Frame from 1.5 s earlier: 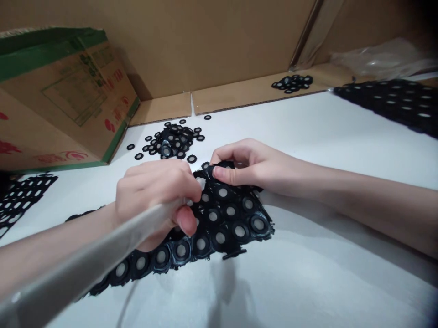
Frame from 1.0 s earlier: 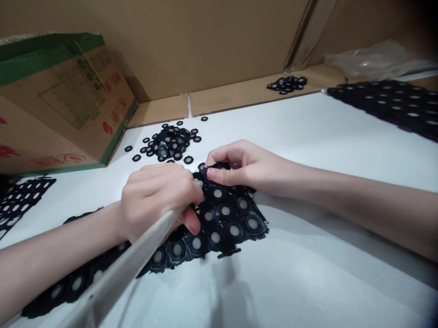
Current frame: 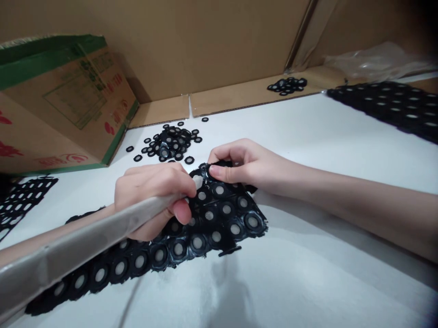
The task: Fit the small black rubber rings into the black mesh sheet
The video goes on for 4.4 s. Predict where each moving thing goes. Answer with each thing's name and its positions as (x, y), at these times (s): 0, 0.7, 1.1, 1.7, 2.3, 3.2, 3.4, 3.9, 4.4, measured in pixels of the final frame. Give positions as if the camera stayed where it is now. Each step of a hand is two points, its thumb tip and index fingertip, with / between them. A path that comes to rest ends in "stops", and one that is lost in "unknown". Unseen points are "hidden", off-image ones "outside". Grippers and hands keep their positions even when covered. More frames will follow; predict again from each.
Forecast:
white tape-wrapped stick tool: (113, 228) (108, 206) (108, 182) (111, 146) (120, 130) (128, 123) (112, 127) (105, 197) (133, 238)
left hand: (201, 208)/(196, 205) (197, 193)/(197, 195) (192, 187)/(197, 193) (196, 176)/(196, 181) (194, 164)/(194, 172) (186, 156)/(188, 165) (180, 154)/(184, 164) (179, 191)/(192, 197) (188, 200)/(194, 215)
right hand: (198, 179)/(218, 179) (196, 179)/(218, 179) (196, 180)/(218, 179) (198, 181)/(218, 180) (205, 180)/(218, 180) (206, 178)/(218, 180) (207, 176)/(219, 180) (207, 175)/(219, 179) (203, 175)/(218, 177)

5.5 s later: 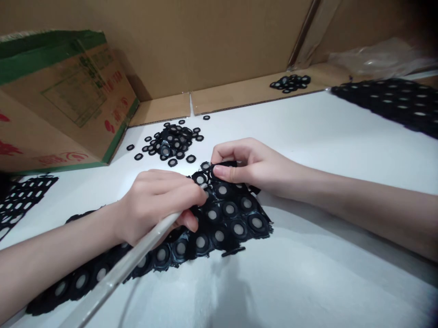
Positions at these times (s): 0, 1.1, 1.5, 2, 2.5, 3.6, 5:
white tape-wrapped stick tool: (144, 248) (156, 262) (156, 261) (153, 263) (149, 270) (142, 249) (144, 255)
black rubber sheet of rings: (174, 236) (178, 244) (178, 244) (191, 238) (201, 232) (173, 240) (177, 242)
left hand: (204, 222)/(198, 217) (200, 228)/(188, 222) (200, 231)/(194, 220) (197, 242)/(186, 234) (196, 255)/(186, 237) (188, 208)/(184, 221) (194, 221)/(187, 230)

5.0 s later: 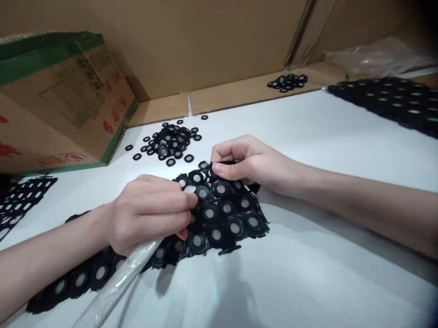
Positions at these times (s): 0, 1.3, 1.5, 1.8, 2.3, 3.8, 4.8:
white tape-wrapped stick tool: (142, 253) (148, 252) (148, 252) (145, 253) (138, 256) hidden (112, 169)
black rubber sheet of rings: (174, 241) (190, 231) (192, 231) (192, 231) (192, 231) (169, 232) (170, 231)

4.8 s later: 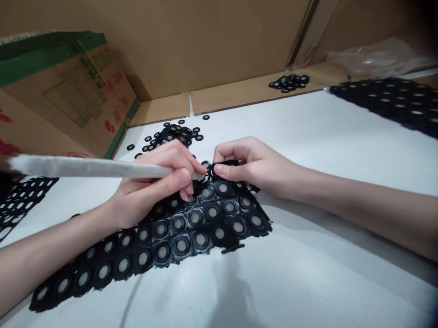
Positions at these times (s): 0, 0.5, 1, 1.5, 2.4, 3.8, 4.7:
white tape-wrapped stick tool: (116, 169) (114, 153) (112, 150) (118, 144) (122, 141) (129, 140) (131, 137)
left hand: (192, 175)/(191, 195) (178, 163)/(185, 176) (168, 157)/(176, 179) (180, 163)/(179, 158) (183, 160)/(180, 162) (177, 168)/(176, 174) (175, 160)/(174, 169)

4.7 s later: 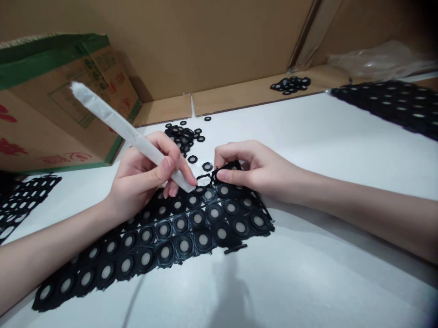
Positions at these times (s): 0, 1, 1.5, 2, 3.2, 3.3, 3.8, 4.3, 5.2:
white tape-wrapped stick tool: (136, 138) (121, 153) (122, 160) (119, 154) (139, 143) (138, 143) (140, 137) (144, 138) (126, 135)
small black rubber ring: hidden (204, 180) (204, 180) (204, 180) (202, 177) (203, 177) (214, 163) (213, 165) (172, 119)
left hand: (178, 162)/(177, 171) (186, 177)/(190, 180) (188, 176)/(195, 177) (183, 170)/(189, 174) (187, 163)/(188, 175) (187, 163)/(187, 175) (181, 151)/(178, 162) (179, 147)/(175, 158) (156, 133)/(157, 147)
right hand: (217, 174)/(230, 177) (215, 173)/(229, 175) (216, 172)/(229, 175) (209, 167)/(196, 163) (210, 172)/(210, 176) (212, 169)/(211, 172) (213, 160)/(212, 160) (212, 172)/(211, 164) (178, 125)/(178, 126)

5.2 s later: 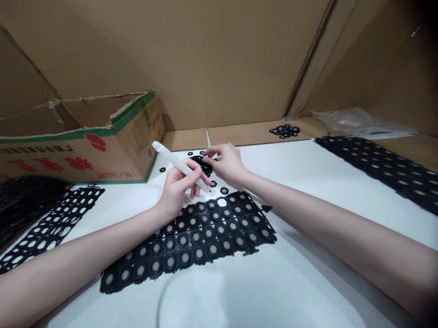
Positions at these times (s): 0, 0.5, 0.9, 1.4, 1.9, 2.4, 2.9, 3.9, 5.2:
white tape-wrapped stick tool: (182, 167) (179, 170) (181, 171) (191, 178) (180, 184) (190, 207) (187, 215) (191, 227) (187, 222)
black rubber sheet of rings: (193, 236) (193, 236) (190, 241) (190, 240) (197, 241) (196, 242) (196, 245) (198, 247) (199, 248)
left hand: (203, 168)/(199, 175) (201, 165)/(200, 183) (203, 168)/(203, 186) (215, 178)/(219, 190) (215, 185)/(218, 183) (226, 204)/(231, 209) (222, 214)/(232, 223) (224, 218)/(231, 232) (222, 221)/(234, 231)
right hand: (204, 157)/(203, 157) (225, 193)/(224, 191) (223, 207)/(230, 198) (235, 203)/(231, 200) (240, 219)/(238, 209) (240, 219)/(240, 214) (243, 220)/(245, 217) (244, 221)/(247, 219) (244, 236)/(248, 220)

